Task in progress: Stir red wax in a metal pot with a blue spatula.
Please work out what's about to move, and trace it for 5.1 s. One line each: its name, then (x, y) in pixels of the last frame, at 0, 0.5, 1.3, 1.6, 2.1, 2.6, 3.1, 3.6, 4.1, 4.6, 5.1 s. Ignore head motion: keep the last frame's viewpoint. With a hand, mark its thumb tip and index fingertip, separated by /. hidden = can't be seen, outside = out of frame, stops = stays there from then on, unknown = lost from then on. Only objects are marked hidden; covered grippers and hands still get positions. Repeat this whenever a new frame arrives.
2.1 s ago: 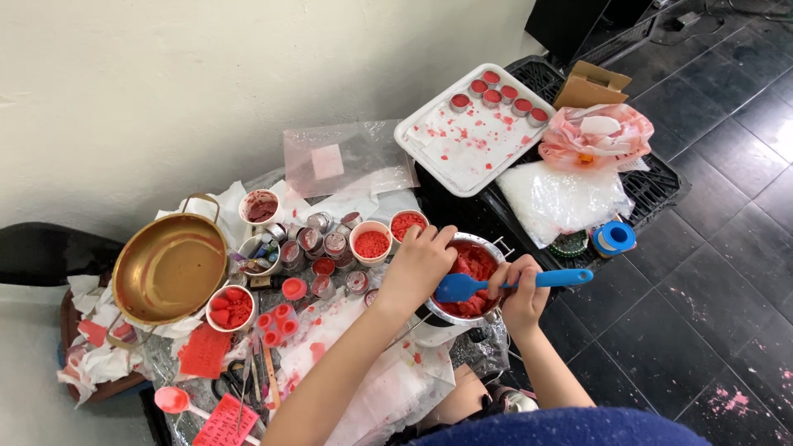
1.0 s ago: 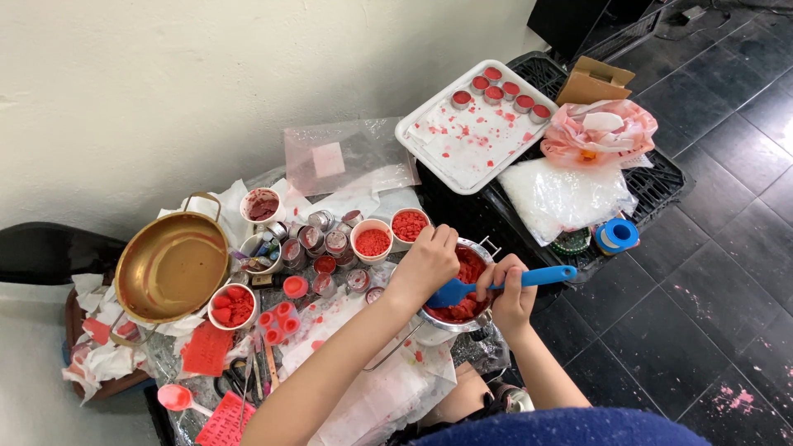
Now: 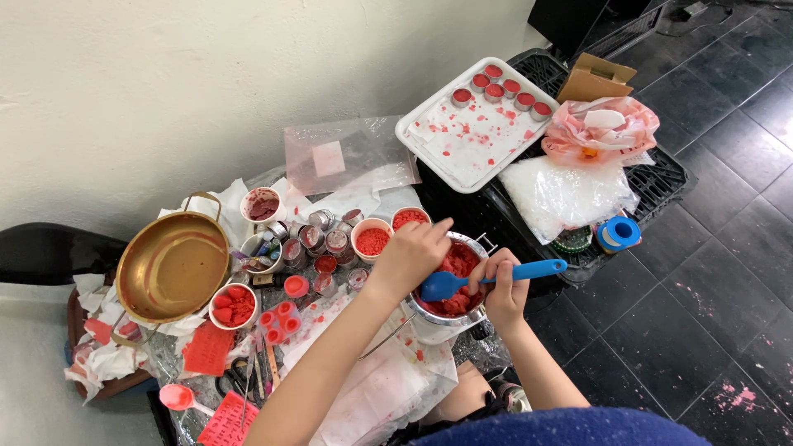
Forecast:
left hand: (436, 248)/(437, 246) (428, 269)/(424, 257) (441, 276)/(435, 261) (440, 277)/(428, 257) (440, 279)/(441, 259) (442, 273)/(436, 254) (447, 257)/(432, 257) (441, 250)/(434, 257) (453, 256)/(434, 253) (446, 259)/(440, 261) (429, 268)/(428, 264)
right hand: (508, 261)/(491, 276) (508, 259)/(492, 274) (510, 255)/(494, 270) (508, 252)/(492, 268) (507, 256)/(491, 271) (504, 254)/(489, 270) (502, 251)/(487, 268) (499, 252)/(485, 271) (497, 257)/(484, 275) (501, 257)/(487, 276) (493, 246)/(488, 267)

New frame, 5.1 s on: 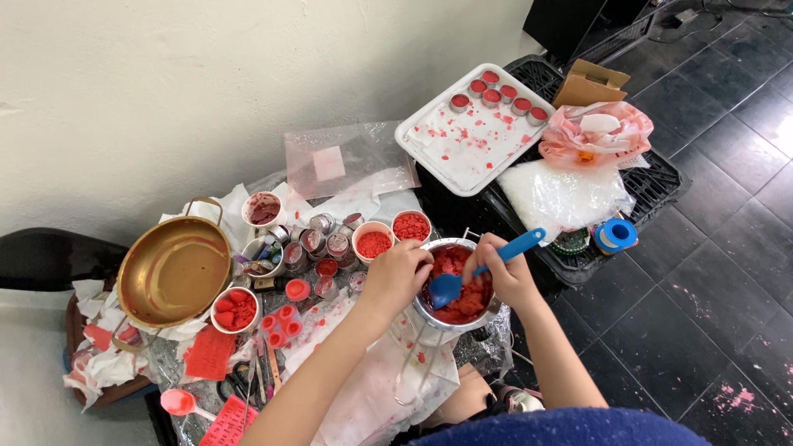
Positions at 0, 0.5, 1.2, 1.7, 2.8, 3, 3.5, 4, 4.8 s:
blue spatula: (486, 264) (536, 289) (520, 287) (506, 263) (509, 258) (501, 244) (473, 282) (485, 275) (463, 257)
left hand: (429, 268)/(429, 264) (446, 294)/(408, 240) (481, 323)/(398, 254) (480, 325)/(400, 248) (479, 319)/(400, 245) (478, 320)/(402, 244) (478, 322)/(404, 242) (473, 330)/(402, 238) (460, 343)/(417, 236)
right hand: (492, 245)/(487, 265) (537, 272)/(533, 274) (497, 270)/(496, 285) (495, 242)/(490, 258) (513, 244)/(502, 257) (497, 237)/(488, 244) (463, 281)/(463, 285) (489, 279)/(480, 276) (453, 268)/(458, 263)

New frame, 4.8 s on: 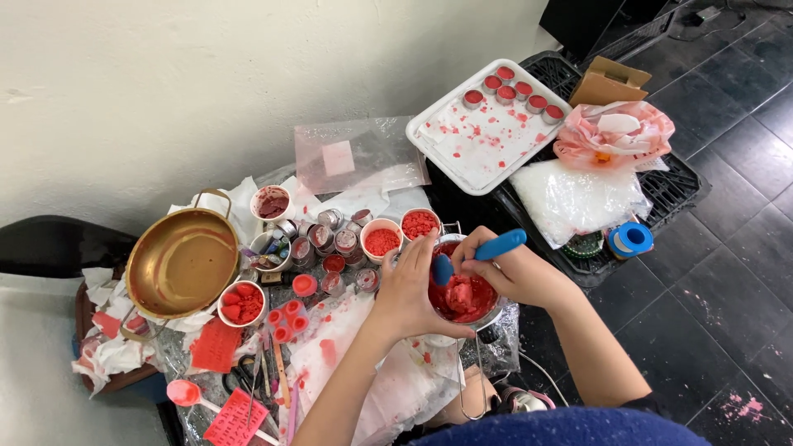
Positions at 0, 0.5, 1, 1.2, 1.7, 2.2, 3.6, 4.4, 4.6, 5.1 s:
blue spatula: (477, 254) (462, 250) (455, 230) (449, 237) (464, 232) (471, 231) (493, 259) stops
left hand: (470, 341)/(430, 231) (467, 343)/(437, 236) (467, 338)/(438, 235) (466, 337)/(440, 238) (467, 337)/(439, 236) (468, 336)/(438, 235) (424, 264)/(423, 261) (445, 269)/(438, 264) (426, 281)/(438, 266) (432, 265)/(432, 264)
right hand: (466, 265)/(471, 260) (452, 262)/(454, 257) (443, 242)/(443, 237) (438, 245)/(439, 237) (456, 225)/(458, 227) (468, 216)/(464, 222) (496, 233)/(484, 249) stops

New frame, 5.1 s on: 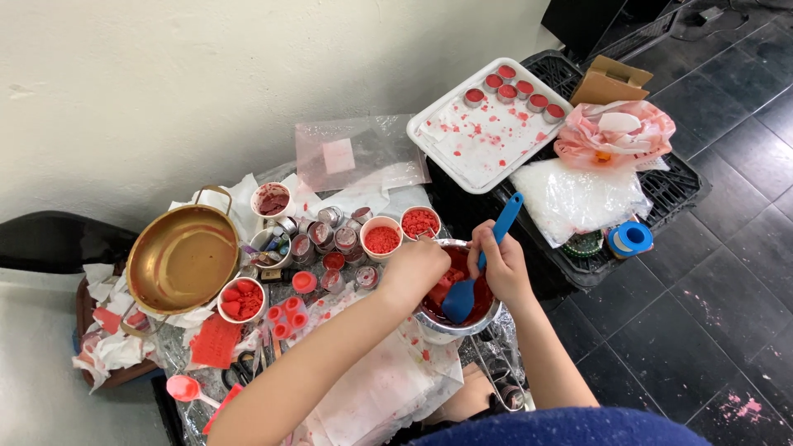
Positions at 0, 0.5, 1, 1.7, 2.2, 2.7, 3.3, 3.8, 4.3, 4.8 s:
blue spatula: (484, 255) (484, 258) (516, 279) (516, 299) (432, 282) (398, 268) (396, 269) (397, 268) (397, 262) (403, 259)
left hand: (425, 266)/(425, 265) (427, 264)/(432, 259) (400, 268)/(401, 262) (401, 284)/(396, 266) (443, 307)/(427, 275) (419, 277)/(408, 265) (417, 276)/(416, 251) (419, 278)/(419, 250) stops
right hand: (485, 230)/(477, 246) (482, 234)/(472, 237) (526, 272)/(524, 266) (536, 281)/(541, 281) (422, 275)/(434, 259) (456, 263)/(435, 253) (457, 260)/(446, 246) (447, 263)/(445, 259) (445, 264)/(437, 252) (452, 261)/(444, 251)

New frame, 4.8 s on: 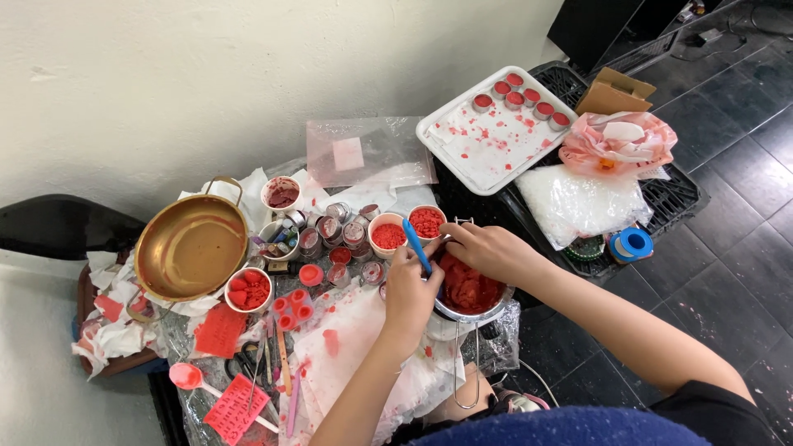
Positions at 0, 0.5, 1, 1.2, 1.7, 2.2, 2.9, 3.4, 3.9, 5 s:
blue spatula: (419, 250) (419, 252) (419, 251) (420, 253) (421, 252) (420, 251) (421, 253) (419, 256) (423, 250) (499, 259)
left hand: (436, 265)/(438, 239) (436, 265)/(438, 241) (438, 266)/(440, 241) (438, 266)/(442, 241) (438, 265)/(440, 241) (437, 265)/(438, 242) (439, 266)/(441, 242) (441, 265)/(435, 236) (443, 263)/(435, 236) (462, 325)/(412, 250)
right hand: (465, 255)/(458, 245) (476, 260)/(471, 251) (475, 249)/(465, 243) (473, 252)/(458, 244) (478, 253)/(461, 243) (468, 252)/(460, 244) (465, 257)/(461, 249) (486, 257)/(476, 249) (490, 271)/(466, 261) (511, 238)/(502, 243)

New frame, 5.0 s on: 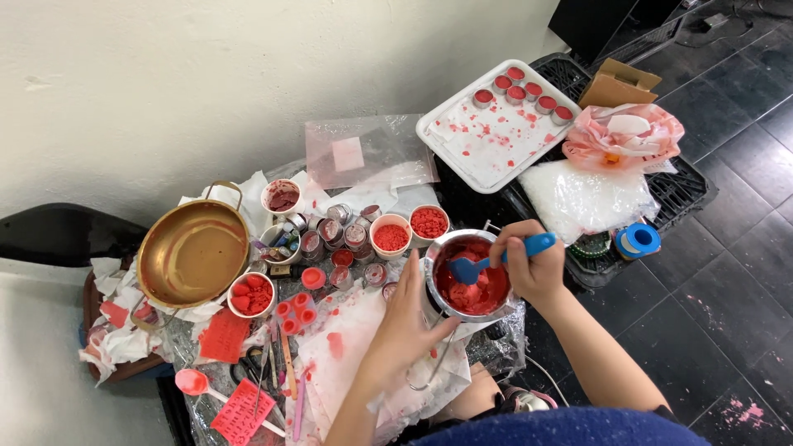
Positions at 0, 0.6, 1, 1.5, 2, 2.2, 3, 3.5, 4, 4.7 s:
blue spatula: (498, 258) (498, 270) (514, 257) (510, 266) (535, 252) (509, 253) (508, 250) (503, 250) (502, 245) (521, 273)
left hand: (462, 324)/(410, 250) (451, 328)/(432, 317) (454, 327)/(432, 320) (452, 329)/(435, 311) (452, 328)/(435, 311) (453, 327)/(437, 311) (451, 321)/(431, 300) (447, 331)/(431, 309) (449, 324)/(431, 302) (448, 326)/(431, 302)
right hand: (510, 236)/(501, 241) (508, 245)/(497, 254) (527, 227)/(518, 233) (526, 251)/(511, 252) (545, 232)/(530, 240) (540, 235)/(518, 237) (523, 257)/(511, 247) (496, 260)/(506, 248) (491, 244)/(503, 243) (533, 264)/(515, 274)

